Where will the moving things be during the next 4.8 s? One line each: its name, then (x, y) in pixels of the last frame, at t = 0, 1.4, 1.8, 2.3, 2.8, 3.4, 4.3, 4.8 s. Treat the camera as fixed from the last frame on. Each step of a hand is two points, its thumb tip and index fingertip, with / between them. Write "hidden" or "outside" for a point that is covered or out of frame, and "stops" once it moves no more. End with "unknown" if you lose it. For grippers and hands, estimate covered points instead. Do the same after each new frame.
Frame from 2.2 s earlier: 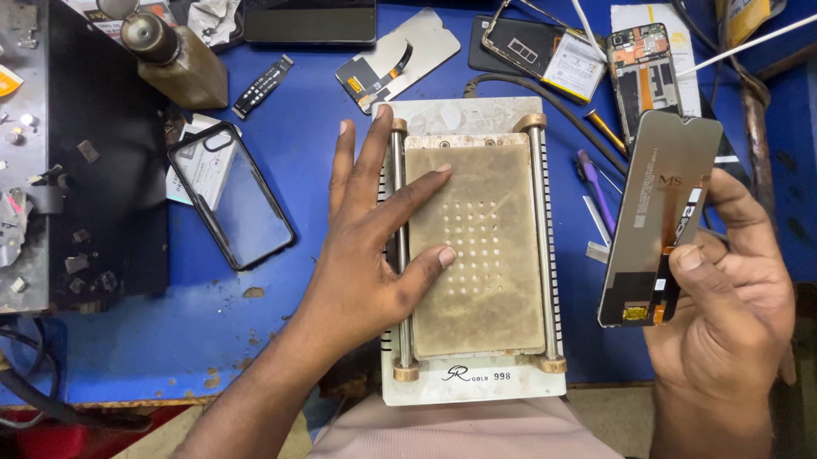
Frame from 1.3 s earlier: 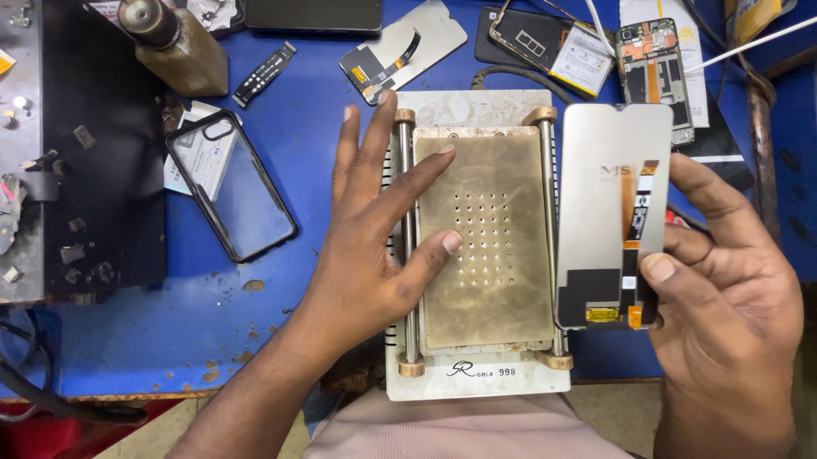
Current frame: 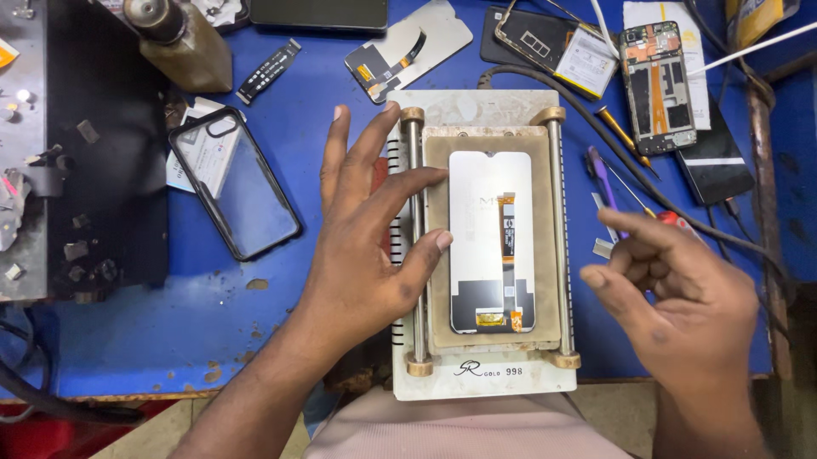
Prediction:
left hand: (445, 236)/(443, 179) (489, 297)/(500, 202) (489, 296)/(498, 202) (489, 291)/(491, 194) (469, 289)/(470, 186) (476, 288)/(468, 186) stops
right hand: (585, 267)/(612, 215) (537, 391)/(566, 283) (519, 376)/(563, 293) (587, 384)/(616, 273) (520, 296)/(512, 201) (521, 303)/(512, 203) (520, 304)/(515, 210) (519, 304)/(514, 212)

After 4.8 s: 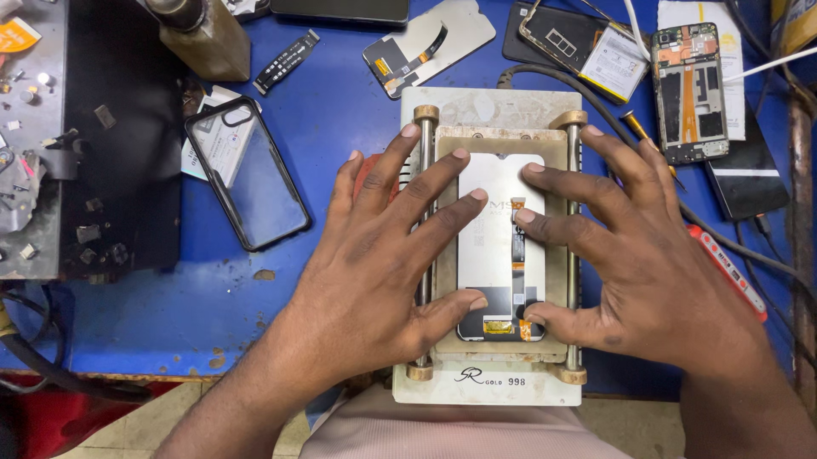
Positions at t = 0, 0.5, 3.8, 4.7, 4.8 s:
left hand: (481, 302)/(480, 199) (478, 304)/(479, 199) outside (286, 72)/(374, 95) (279, 68)/(373, 91)
right hand: (524, 321)/(524, 227) (527, 316)/(518, 225) (501, 303)/(469, 235) (498, 324)/(475, 240) (497, 324)/(474, 239)

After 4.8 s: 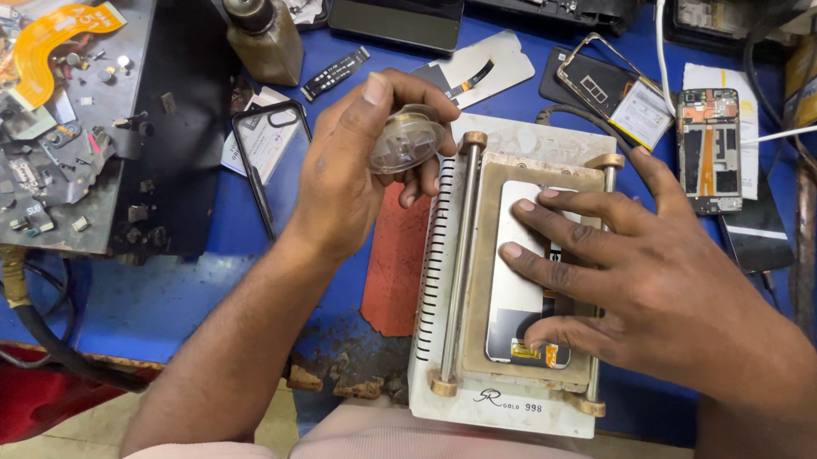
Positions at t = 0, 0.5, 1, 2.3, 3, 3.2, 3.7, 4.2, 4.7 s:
clear plastic spool of cutting wire: (406, 142) (421, 128) (433, 144) (548, 116) (559, 168) (554, 172) (568, 226) (513, 154) (357, 62)
left hand: (371, 85)/(442, 115) (432, 167)/(454, 61) (437, 160)/(458, 74) (546, 110)/(547, 107) (535, 177)/(552, 134) (530, 184)/(552, 128) (563, 249)/(597, 178) (516, 166)/(491, 99) (371, 82)/(321, 5)
right hand: (531, 346)/(515, 262) (534, 329)/(514, 255) (590, 226)/(612, 188) (674, 164)/(637, 152) (734, 190)/(676, 209) (738, 187)/(675, 205) (724, 184)/(675, 215) (626, 230)/(611, 206) (715, 139)/(726, 138)

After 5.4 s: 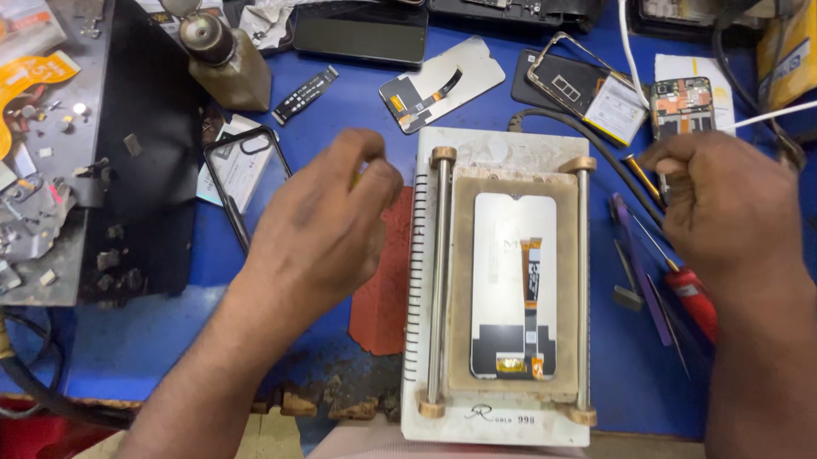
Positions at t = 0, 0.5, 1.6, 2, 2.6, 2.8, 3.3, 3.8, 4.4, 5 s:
left hand: (374, 205)/(392, 183) (390, 208)/(409, 164) (392, 221)/(412, 191) (391, 226)/(412, 192) (392, 229)/(411, 200) (392, 227)/(409, 200) (382, 233)/(406, 202) (385, 235)/(408, 207) (378, 239)/(392, 220) (363, 245)/(377, 225)
right hand: (663, 153)/(672, 164) (640, 168)/(661, 169) (633, 174)/(648, 178) (635, 173)/(649, 175) (641, 179)/(654, 181) (640, 175)/(653, 178) (643, 172)/(652, 174) (648, 170)/(659, 174) (634, 176)/(650, 177) (633, 180)/(650, 180)

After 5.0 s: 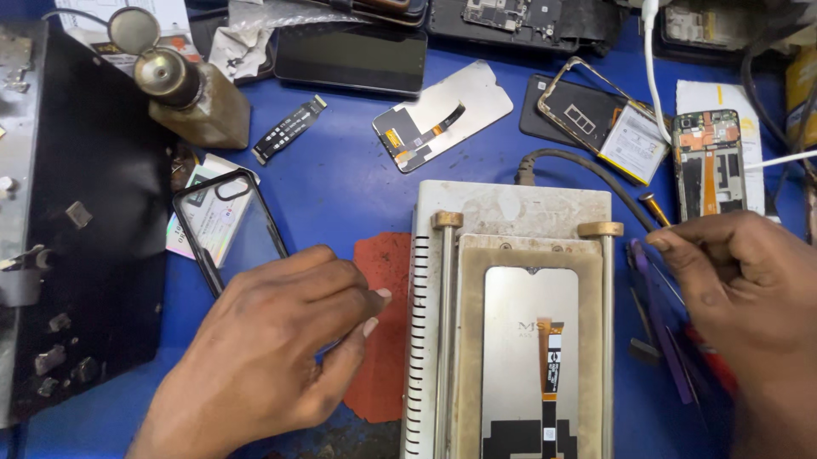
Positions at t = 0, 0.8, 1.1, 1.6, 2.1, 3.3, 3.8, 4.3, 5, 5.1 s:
left hand: (359, 337)/(376, 311) (365, 341)/(380, 317) (409, 338)/(427, 307) (321, 387)/(329, 370) (352, 369)/(374, 336) (323, 422)/(296, 434) (328, 404)/(327, 381) (314, 395)/(314, 374) (256, 426)/(265, 403) (260, 428)/(268, 406)
right hand: (664, 238)/(683, 240) (680, 232)/(691, 230) (715, 217)/(732, 217) (633, 228)/(652, 218) (676, 225)/(695, 215) (625, 224)/(646, 217) (661, 212)/(680, 214) (655, 220)/(653, 222) (605, 253)/(568, 245) (604, 253)/(571, 245)

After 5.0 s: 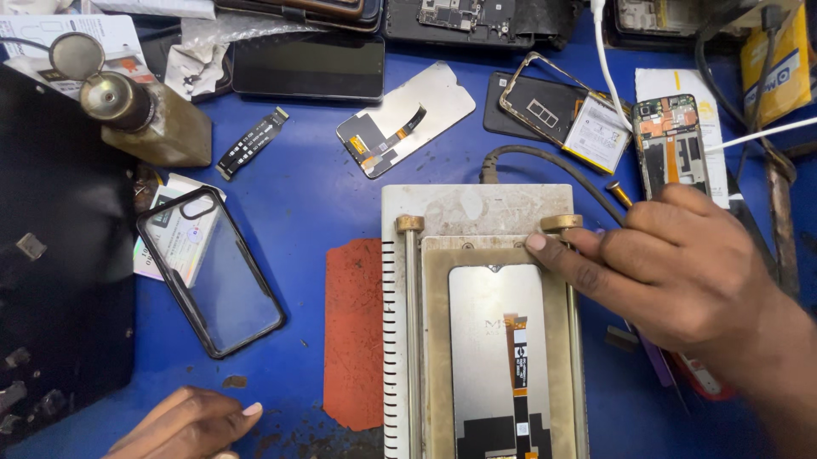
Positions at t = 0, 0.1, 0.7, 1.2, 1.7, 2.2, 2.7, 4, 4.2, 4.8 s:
left hand: (243, 444)/(252, 420) (246, 447)/(254, 423) (253, 441)/(260, 417) (253, 426)/(261, 405) (253, 392)/(255, 370) (256, 391)/(254, 369) (243, 373)/(244, 345) (264, 372)/(270, 344) (278, 370)/(286, 336) (327, 359)/(336, 315)
right hand: (569, 247)/(532, 242) (569, 247)/(535, 242) (577, 238)/(552, 231) (591, 246)/(563, 238) (594, 250)/(585, 242) (607, 243)/(575, 244) (590, 253)/(562, 244) (647, 239)/(614, 227) (660, 241)/(636, 229) (709, 249)/(687, 238)

